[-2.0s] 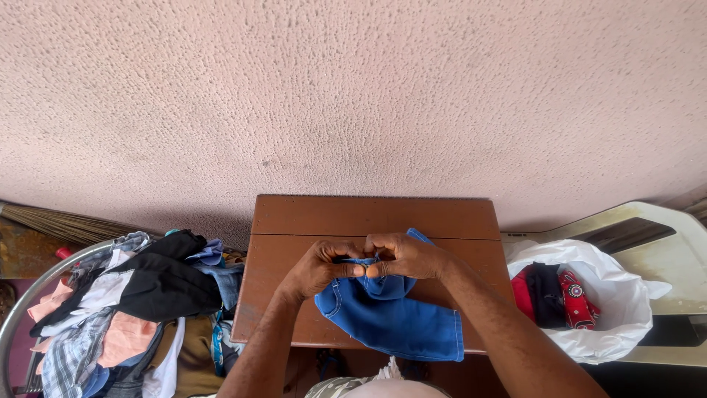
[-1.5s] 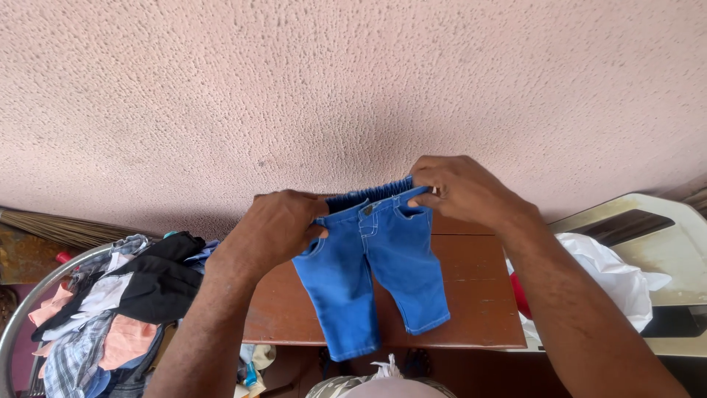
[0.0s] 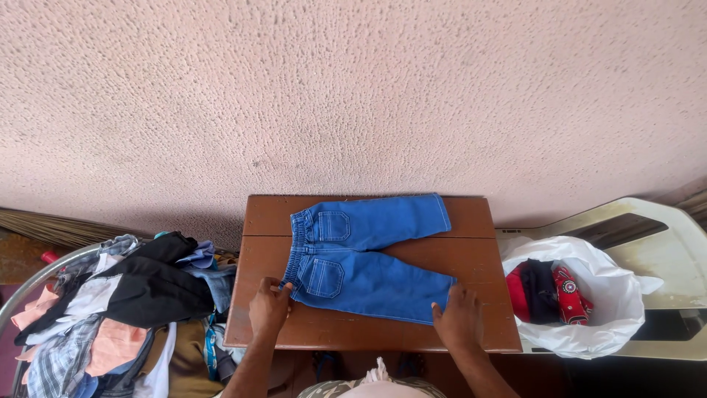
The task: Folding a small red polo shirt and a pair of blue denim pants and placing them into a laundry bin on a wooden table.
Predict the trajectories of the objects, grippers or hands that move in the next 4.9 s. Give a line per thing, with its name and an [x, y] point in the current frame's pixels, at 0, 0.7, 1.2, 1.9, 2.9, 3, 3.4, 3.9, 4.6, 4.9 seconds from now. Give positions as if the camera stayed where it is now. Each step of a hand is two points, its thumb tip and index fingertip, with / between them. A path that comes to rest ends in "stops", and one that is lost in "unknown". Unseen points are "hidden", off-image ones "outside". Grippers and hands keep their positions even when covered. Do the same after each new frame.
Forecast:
left hand: [290, 285]/[279, 285] [288, 308]/[283, 297] [362, 347]/[361, 300] [359, 312]/[348, 274] [365, 287]/[370, 282] [366, 294]/[361, 284] [357, 296]/[355, 275] [367, 313]/[381, 277] [383, 333]/[373, 284] [392, 333]/[374, 280]
right hand: [435, 307]/[452, 293] [462, 307]/[463, 302] [451, 308]/[455, 300] [423, 328]/[431, 296] [375, 312]/[387, 308] [367, 325]/[374, 310] [384, 312]/[381, 285] [407, 272]/[395, 249] [389, 267]/[400, 251] [386, 290]/[397, 284]

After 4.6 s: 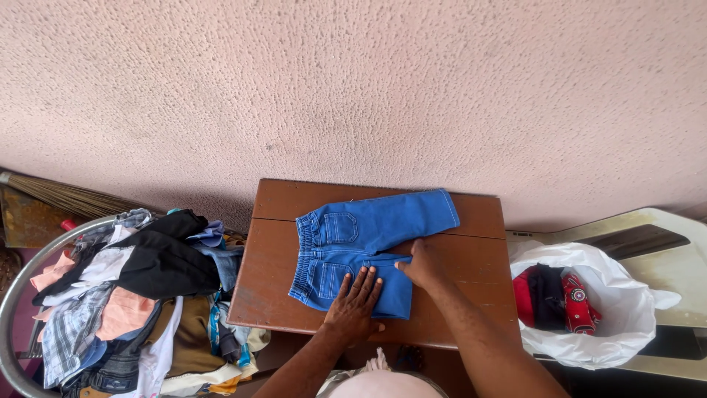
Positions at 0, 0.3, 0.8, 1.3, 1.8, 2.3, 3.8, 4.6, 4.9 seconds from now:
small blue denim pants: [365, 247] [364, 246] [360, 243] [359, 242] [359, 242] [368, 267] [380, 271] [366, 270] [359, 270]
left hand: [384, 326]/[378, 277] [394, 327]/[379, 273] [362, 300]/[349, 269] [355, 305]/[348, 273] [302, 297]/[314, 278] [295, 307]/[303, 297] [378, 294]/[373, 258] [416, 279]/[419, 260] [378, 263]/[384, 244]
right hand: [396, 262]/[408, 247] [391, 285]/[402, 279] [370, 285]/[376, 262] [371, 297]/[363, 276] [376, 320]/[363, 293] [380, 317]/[372, 306] [439, 268]/[442, 239] [420, 259]/[431, 248] [405, 277]/[406, 254]

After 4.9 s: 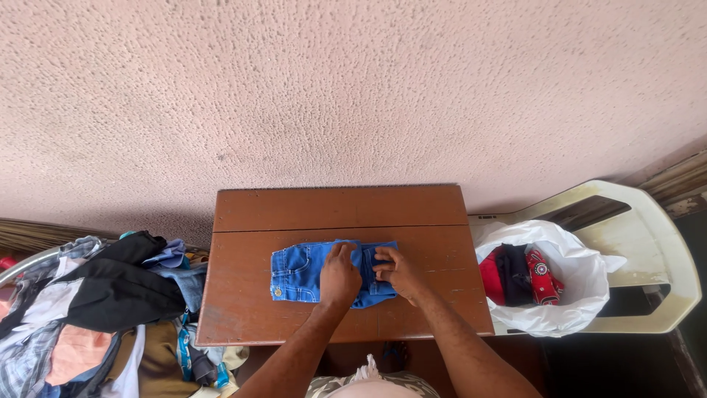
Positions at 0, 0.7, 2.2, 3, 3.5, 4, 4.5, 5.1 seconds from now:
small blue denim pants: [331, 273] [335, 271] [335, 275] [337, 279] [305, 281] [307, 289] [305, 288] [316, 283]
left hand: [349, 264]/[352, 244] [379, 292]/[381, 280] [333, 270]/[348, 245] [325, 274]/[336, 266] [307, 326]/[318, 305] [311, 343]/[320, 324] [317, 334]/[323, 321] [336, 253]/[337, 236]
right hand: [379, 273]/[377, 251] [397, 292]/[400, 268] [375, 285]/[396, 261] [382, 274]/[387, 260] [314, 286]/[312, 266] [327, 293]/[327, 285] [321, 301]/[328, 293] [349, 266]/[349, 265]

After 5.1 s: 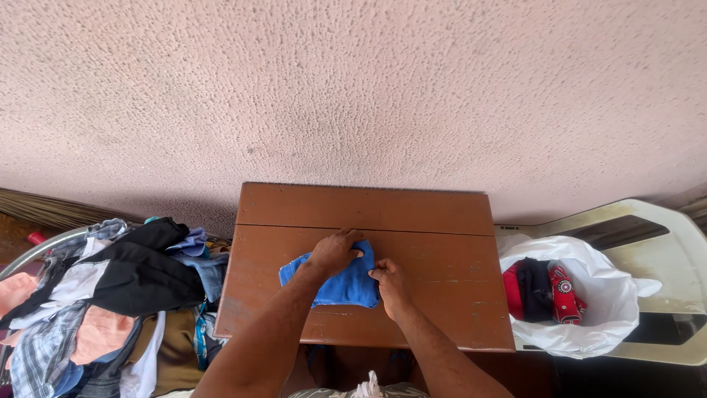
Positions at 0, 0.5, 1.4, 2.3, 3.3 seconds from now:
small blue denim pants: [337, 283] [339, 274] [335, 274] [360, 264] [551, 316]
left hand: [360, 256]/[361, 238] [322, 284]/[321, 269] [328, 283]/[318, 253] [327, 226]/[327, 222] [463, 308]/[453, 287]
right hand: [370, 270]/[370, 268] [372, 261]/[376, 271] [346, 279]/[358, 245] [366, 283]/[361, 270] [567, 320]/[588, 309]

